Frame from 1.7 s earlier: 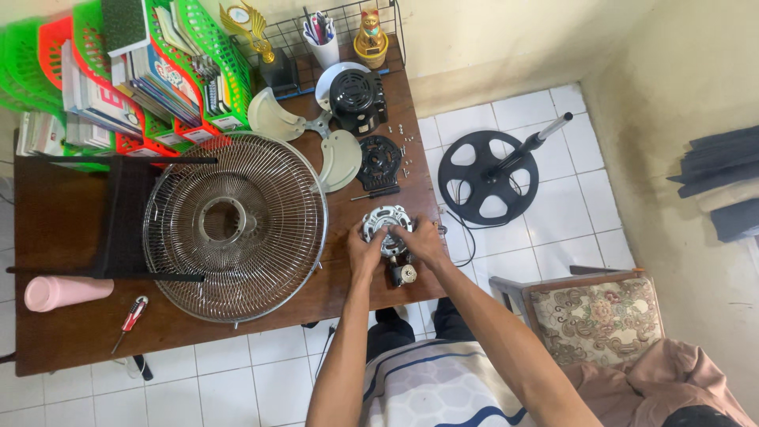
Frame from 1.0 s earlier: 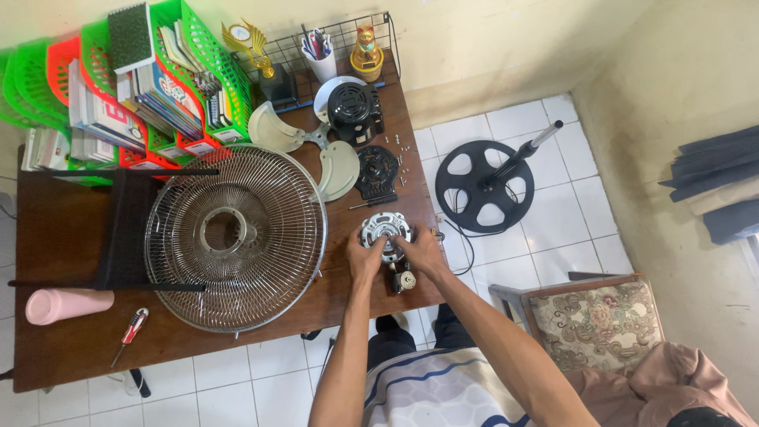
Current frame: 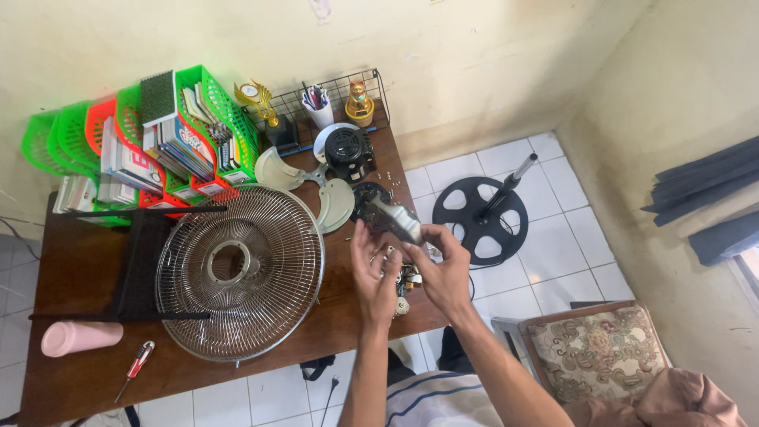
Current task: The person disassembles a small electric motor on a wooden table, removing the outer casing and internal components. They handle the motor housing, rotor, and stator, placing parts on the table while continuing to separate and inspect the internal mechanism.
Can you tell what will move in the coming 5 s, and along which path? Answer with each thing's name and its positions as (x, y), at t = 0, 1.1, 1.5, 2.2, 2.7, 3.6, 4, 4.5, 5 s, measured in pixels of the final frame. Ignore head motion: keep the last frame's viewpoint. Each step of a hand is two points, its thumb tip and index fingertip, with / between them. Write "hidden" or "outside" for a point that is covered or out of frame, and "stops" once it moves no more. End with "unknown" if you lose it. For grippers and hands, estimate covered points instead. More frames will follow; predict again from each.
silver metal motor end cover: (397, 222) (402, 256) (407, 257) (402, 254) (393, 257) (422, 252) (433, 249) (435, 249) (449, 235)
left hand: (398, 255)/(363, 223) (359, 261)/(377, 249) (361, 262)/(381, 249) (389, 263)/(405, 238) (378, 260)/(379, 236) (400, 264)/(382, 232) (414, 267)/(405, 237) (415, 268)/(405, 244) (442, 263)/(438, 241)
right hand: (407, 247)/(415, 234) (445, 262)/(439, 242) (447, 265)/(442, 246) (442, 261)/(427, 252) (425, 269)/(408, 269) (449, 263)/(441, 247) (463, 262)/(454, 248) (474, 271)/(486, 229) (469, 249)/(470, 217)

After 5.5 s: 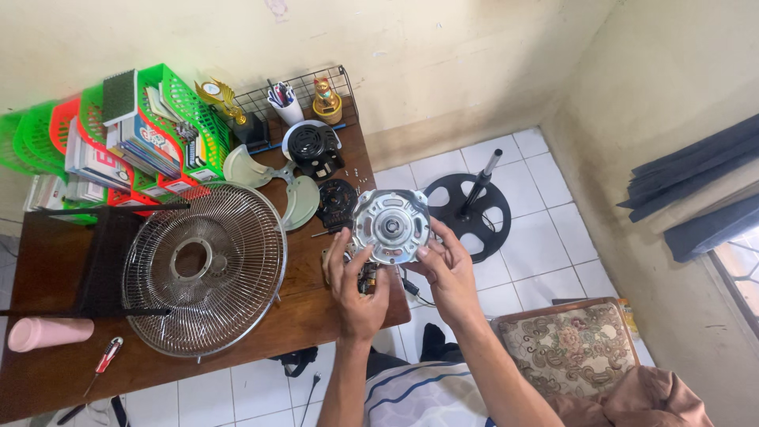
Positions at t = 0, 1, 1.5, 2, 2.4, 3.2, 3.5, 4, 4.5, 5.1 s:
silver metal motor end cover: (391, 227) (367, 246) (338, 263) (307, 269) (305, 279) (308, 289) (318, 280) (326, 269) (320, 267) (301, 293)
left hand: (383, 267)/(371, 247) (340, 267)/(345, 247) (317, 285)/(306, 258) (320, 306)/(299, 276) (287, 311)/(272, 280) (290, 317)/(297, 297) (302, 309)/(308, 287) (291, 299)/(299, 266) (307, 295)/(301, 273) (280, 299)/(283, 280)
right hand: (420, 249)/(422, 219) (411, 268)/(408, 245) (363, 312)/(365, 278) (326, 314)/(321, 295) (328, 313)/(328, 296) (342, 302)/(336, 281) (355, 288)/(355, 264) (357, 285)/(361, 261) (339, 298)/(353, 281) (326, 307)/(336, 286)

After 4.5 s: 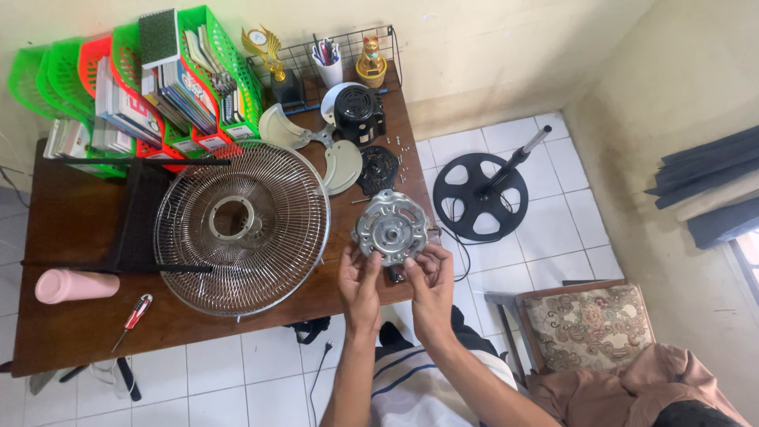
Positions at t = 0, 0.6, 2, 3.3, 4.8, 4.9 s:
silver metal motor end cover: (391, 229) (358, 257) (346, 254) (344, 235) stops
left hand: (378, 256)/(366, 235) (336, 262)/(334, 244) (349, 276)/(332, 265) (359, 274)/(351, 259) (392, 239)/(368, 218) (393, 239)/(368, 218)
right hand: (409, 261)/(420, 245) (383, 272)/(390, 252) (360, 267)/(370, 254) (382, 261)/(381, 257) (386, 226)/(381, 220) (387, 226)/(382, 219)

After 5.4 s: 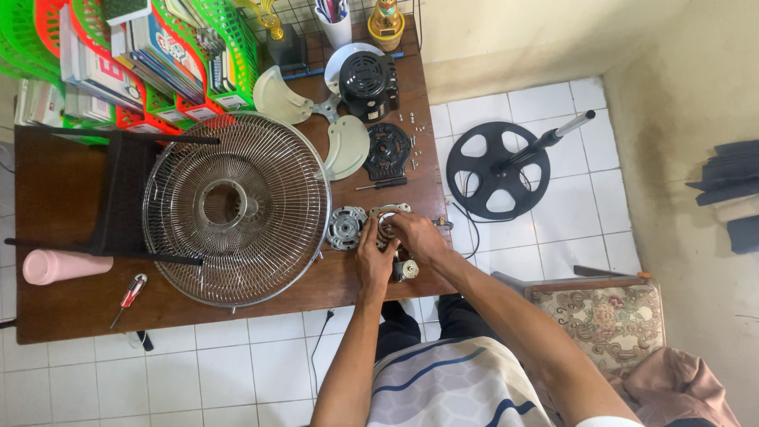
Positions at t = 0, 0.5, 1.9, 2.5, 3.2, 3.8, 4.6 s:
motor rotor with steel shaft: (389, 224) (389, 225) (390, 224) (388, 223) (389, 224) (407, 222) (418, 219)
left hand: (399, 241)/(374, 217) (399, 241)/(374, 217) (396, 242)/(374, 216) (396, 240)/(373, 216) (399, 239)/(372, 215) (391, 238)/(371, 219) (424, 269)/(402, 195)
right hand: (395, 231)/(390, 221) (384, 227)/(395, 222) (392, 233)/(391, 221) (391, 230)/(390, 222) (395, 234)/(396, 224) (430, 223)/(429, 220) (477, 220)/(468, 214)

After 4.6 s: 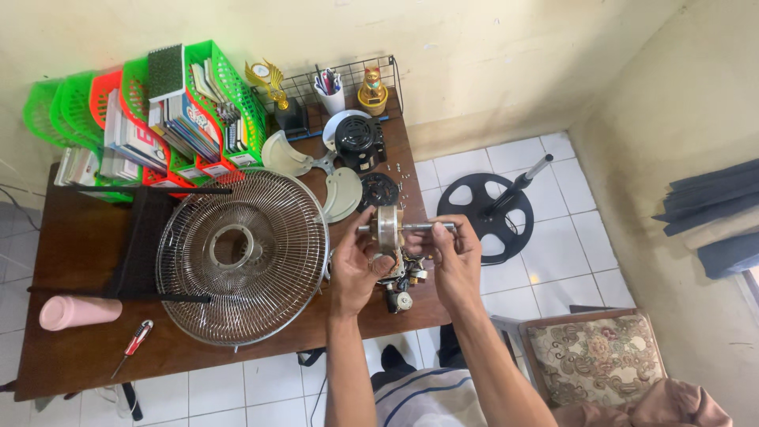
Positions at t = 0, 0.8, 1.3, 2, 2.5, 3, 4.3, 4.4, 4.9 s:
motor rotor with steel shaft: (390, 229) (393, 248) (402, 256) (409, 263) (401, 258) (414, 261) (403, 270) stops
left hand: (392, 261)/(375, 207) (397, 272)/(388, 232) (422, 283)/(392, 232) (431, 299)/(406, 239) (421, 285)/(390, 233) (414, 282)/(408, 242) (392, 272)/(393, 265) (393, 275)/(393, 267) (393, 287)/(380, 250)
right hand: (437, 224)/(430, 222) (436, 255)/(433, 244) (416, 262)/(413, 259) (414, 280)/(402, 275) (415, 265)/(406, 258) (405, 286)/(417, 235) (403, 299)/(413, 245) (400, 305)/(408, 251) (416, 289)/(409, 251)

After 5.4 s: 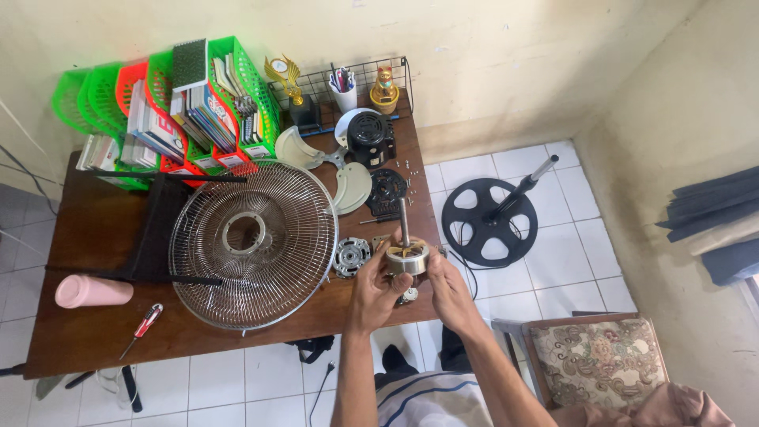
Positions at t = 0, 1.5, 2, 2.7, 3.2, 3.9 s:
motor rotor with steel shaft: (407, 255) (393, 283) (403, 278) (435, 273) (426, 278) (422, 276)
left hand: (409, 278)/(402, 231) (398, 311)/(370, 253) (416, 301)/(363, 244) (457, 309)/(422, 247) (448, 306)/(422, 253) (439, 298)/(408, 255)
right hand: (436, 255)/(407, 241) (435, 268)/(429, 264) (429, 286)/(421, 279) (438, 288)/(434, 277) (440, 284)/(431, 267) (440, 297)/(439, 269)

